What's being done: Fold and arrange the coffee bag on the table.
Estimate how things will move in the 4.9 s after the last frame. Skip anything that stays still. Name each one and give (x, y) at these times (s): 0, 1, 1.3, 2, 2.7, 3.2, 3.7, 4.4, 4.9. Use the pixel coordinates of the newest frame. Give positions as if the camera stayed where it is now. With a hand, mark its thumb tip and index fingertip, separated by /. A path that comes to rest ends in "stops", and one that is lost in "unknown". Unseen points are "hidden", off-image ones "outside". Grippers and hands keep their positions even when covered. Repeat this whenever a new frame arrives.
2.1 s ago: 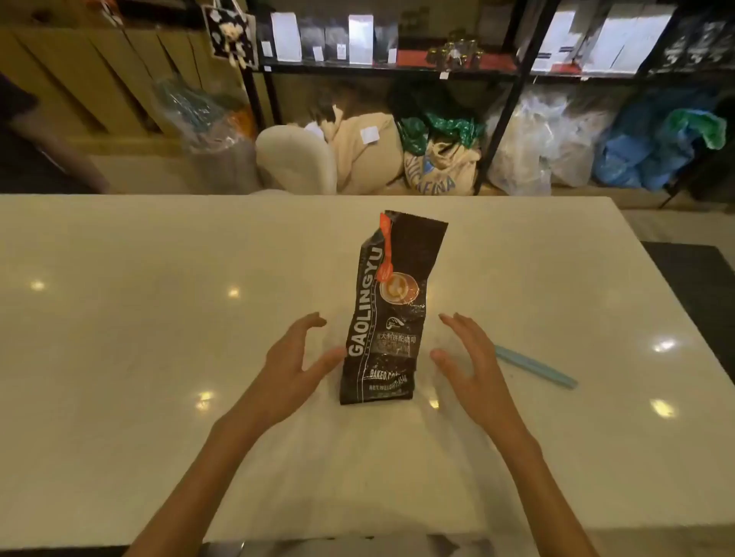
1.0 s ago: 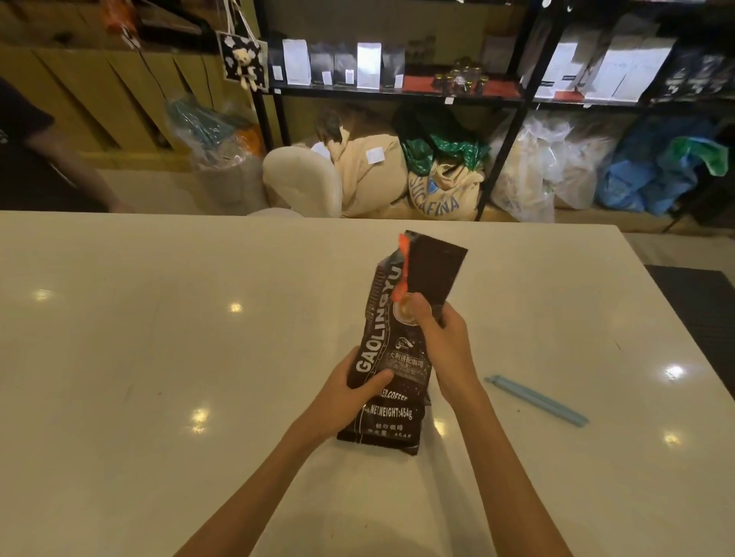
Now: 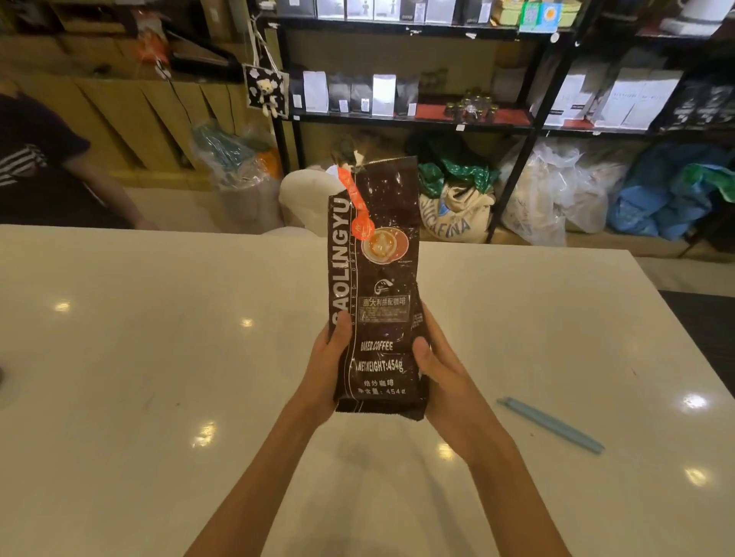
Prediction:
dark brown coffee bag with orange spoon: (378, 293) (400, 295) (391, 299) (389, 330) (391, 340) (396, 347) (397, 348) (391, 359) (402, 359)
left hand: (351, 307)/(369, 304) (418, 330)/(404, 325) (397, 334)/(388, 307) (361, 329)/(379, 328) (379, 332)/(370, 328) (373, 330)/(369, 332) (370, 337)/(362, 334) (376, 330)/(371, 314) (366, 393)/(374, 389)
right hand: (409, 336)/(405, 301) (414, 354)/(416, 331) (400, 366)/(408, 328) (412, 319)/(421, 297) (410, 326)/(420, 320) (336, 265)/(352, 245) (330, 276)/(372, 287) (324, 279)/(361, 295) (339, 279)/(374, 297)

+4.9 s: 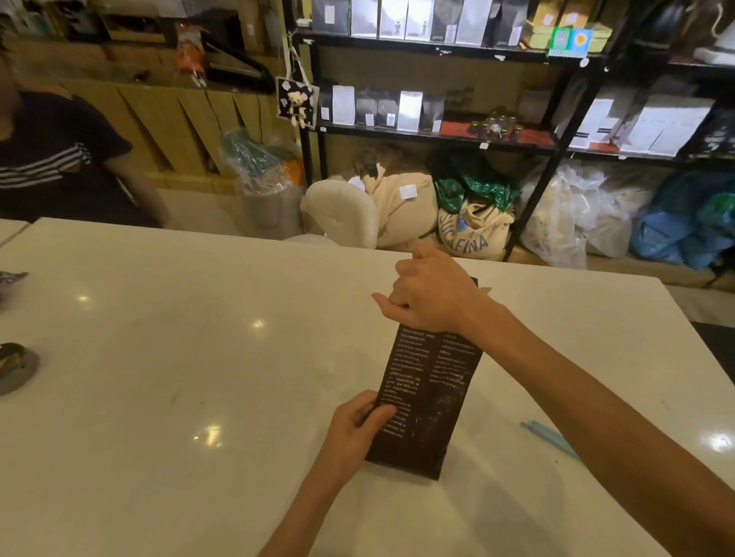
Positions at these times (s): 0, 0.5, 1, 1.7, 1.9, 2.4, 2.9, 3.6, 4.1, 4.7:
dark brown coffee bag with orange spoon: (430, 373) (408, 361) (418, 366) (424, 357) (423, 357) (421, 369) (437, 369) (415, 372) (416, 375) (415, 414)
left hand: (390, 405)/(399, 401) (377, 393)/(387, 391) (400, 357)/(381, 323) (426, 306)/(420, 289) (433, 311)/(420, 286) (427, 316)/(418, 297) (446, 322)/(439, 303) (399, 350)/(409, 349) (396, 356)/(404, 347) (378, 361)/(402, 355)
right hand: (373, 289)/(406, 310) (467, 232)/(471, 207) (435, 356)/(425, 359) (450, 322)/(447, 321) (444, 322)/(449, 315) (432, 376)/(427, 375) (432, 387)/(434, 378) (425, 366)/(418, 365) (436, 365)/(426, 357) (453, 379)/(432, 379)

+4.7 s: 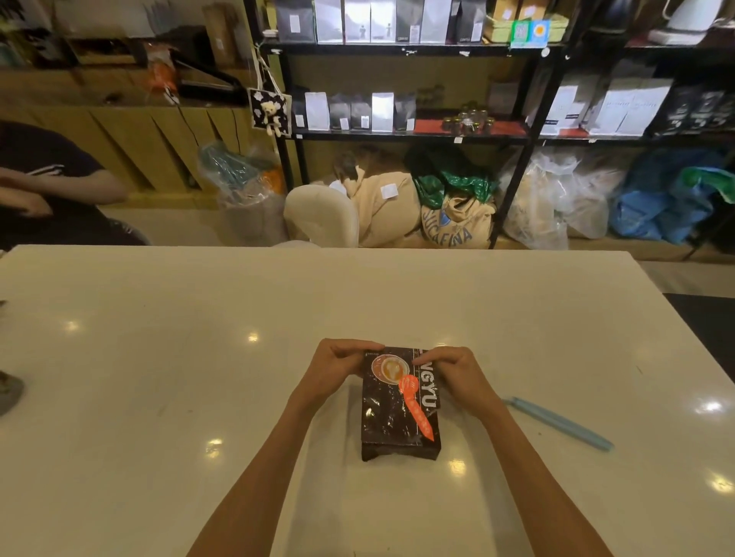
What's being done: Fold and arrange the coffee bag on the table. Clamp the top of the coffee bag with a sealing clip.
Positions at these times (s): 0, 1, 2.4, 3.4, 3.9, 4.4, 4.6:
dark brown coffee bag with orange spoon: (400, 402) (398, 405) (408, 397) (418, 386) (423, 394) (423, 393) (412, 383)
light blue sealing clip: (560, 424) (560, 424) (560, 424) (477, 395) (425, 377) (445, 398) (447, 394)
left hand: (361, 353)/(383, 345) (387, 355)/(392, 357) (391, 359)/(405, 355) (394, 377)/(417, 369) (409, 363)/(429, 370) (401, 361)/(418, 359) (392, 351)/(409, 355)
right hand: (436, 365)/(413, 365) (417, 363)/(414, 356) (431, 353)/(431, 357) (525, 406)/(514, 392) (412, 383)/(414, 363) (440, 407)/(436, 393) (469, 410)/(456, 403)

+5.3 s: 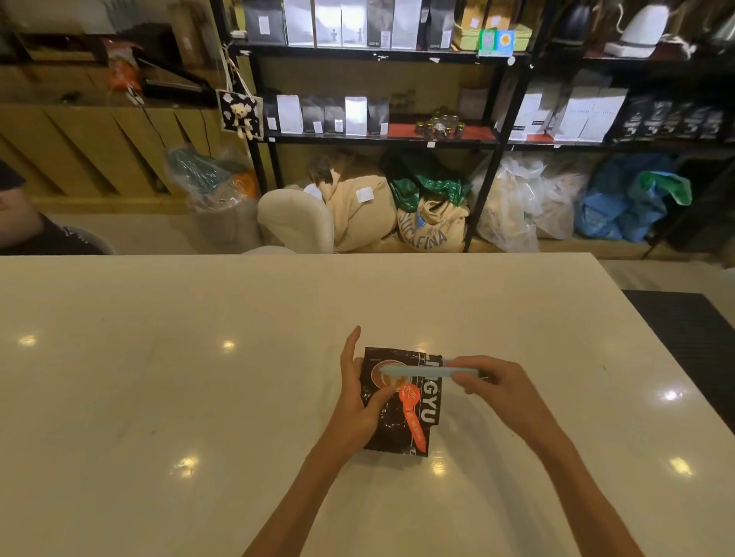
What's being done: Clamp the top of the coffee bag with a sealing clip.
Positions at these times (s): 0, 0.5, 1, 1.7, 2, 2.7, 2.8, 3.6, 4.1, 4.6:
dark brown coffee bag with orange spoon: (401, 402) (392, 399) (396, 398) (397, 393) (398, 391) (392, 393) (392, 393) (393, 385) (381, 379) (380, 372)
light blue sealing clip: (428, 371) (390, 358) (395, 357) (391, 355) (392, 352) (391, 354) (391, 354) (387, 345) (373, 340) (375, 333)
left hand: (398, 382)/(362, 329) (389, 378)/(339, 331) (397, 373)/(355, 328) (374, 370)/(379, 366) (376, 367)/(380, 365) (362, 347)/(368, 340) (360, 350)/(366, 343) (391, 364)/(378, 352) (358, 358)/(364, 360) (362, 348)/(365, 355)
right hand: (457, 379)/(448, 369) (412, 363)/(427, 342) (400, 359)/(404, 357) (399, 356)/(404, 354) (400, 352)/(406, 352) (399, 354)/(406, 354) (399, 353)/(406, 353) (398, 343)/(407, 339) (413, 347)/(395, 361) (398, 358)/(400, 358)

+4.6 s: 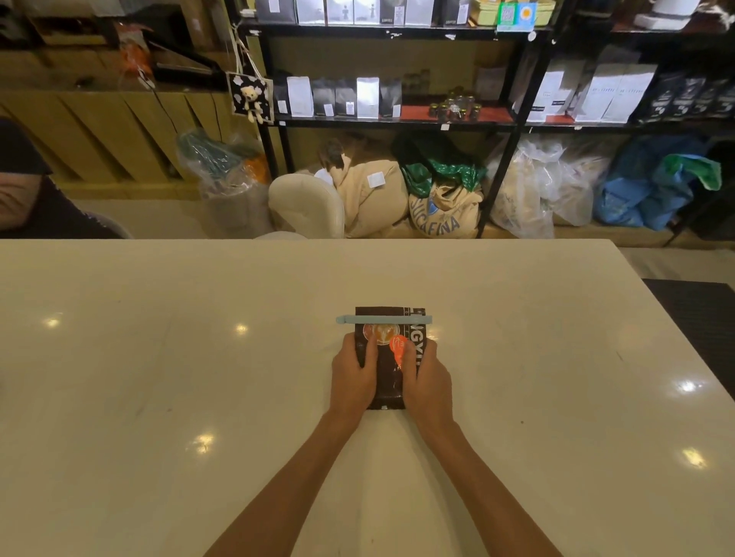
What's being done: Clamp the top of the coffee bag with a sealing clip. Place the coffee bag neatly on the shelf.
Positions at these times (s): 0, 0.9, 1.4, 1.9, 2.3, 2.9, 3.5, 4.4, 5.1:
dark brown coffee bag with orange spoon: (389, 358) (389, 366) (356, 347) (390, 351) (358, 383) (581, 508) outside outside outside
light blue sealing clip: (385, 319) (384, 324) (340, 318) (407, 319) (365, 336) (620, 460) outside outside outside
left hand: (371, 333)/(374, 340) (391, 386)/(374, 335) (366, 365)/(339, 335) (367, 375)/(347, 337) (326, 357)/(334, 363) (564, 450)/(559, 466) outside outside outside
right hand: (407, 344)/(410, 345) (401, 375)/(406, 350) (393, 363)/(404, 339) (405, 333)/(404, 322) (370, 344)/(365, 344) (656, 527)/(602, 504) outside outside outside

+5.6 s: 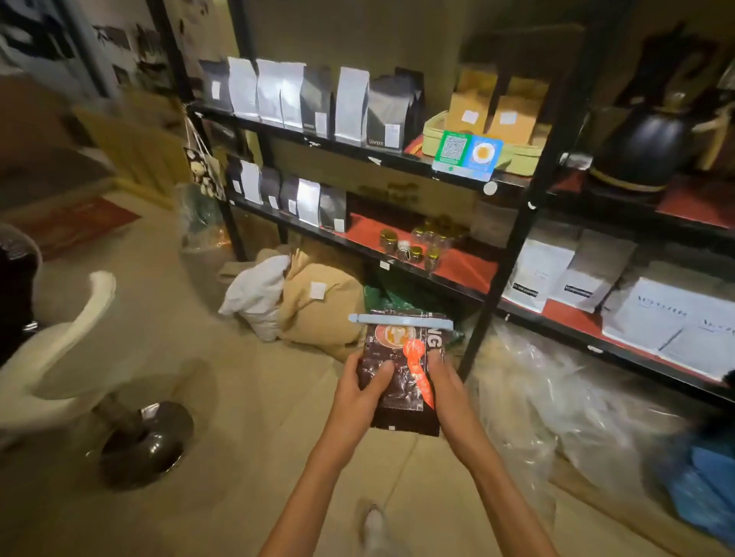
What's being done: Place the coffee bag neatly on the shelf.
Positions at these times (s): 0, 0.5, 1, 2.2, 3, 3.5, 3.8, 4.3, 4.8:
dark brown coffee bag with orange spoon: (403, 372) (349, 236) (325, 203) (353, 215) stops
light blue sealing clip: (401, 320) (351, 206) (330, 192) (355, 209) stops
left hand: (393, 365)/(382, 352) (344, 226)/(340, 223) (321, 211)/(325, 200) (336, 202)/(339, 199) (335, 202)/(340, 200) (335, 202)/(341, 200) (334, 202)/(341, 200) (335, 199)/(345, 194) (335, 200)/(347, 193)
right hand: (426, 350)/(410, 344) (366, 213)/(369, 221) (331, 193)/(337, 186) (357, 211)/(364, 206) stops

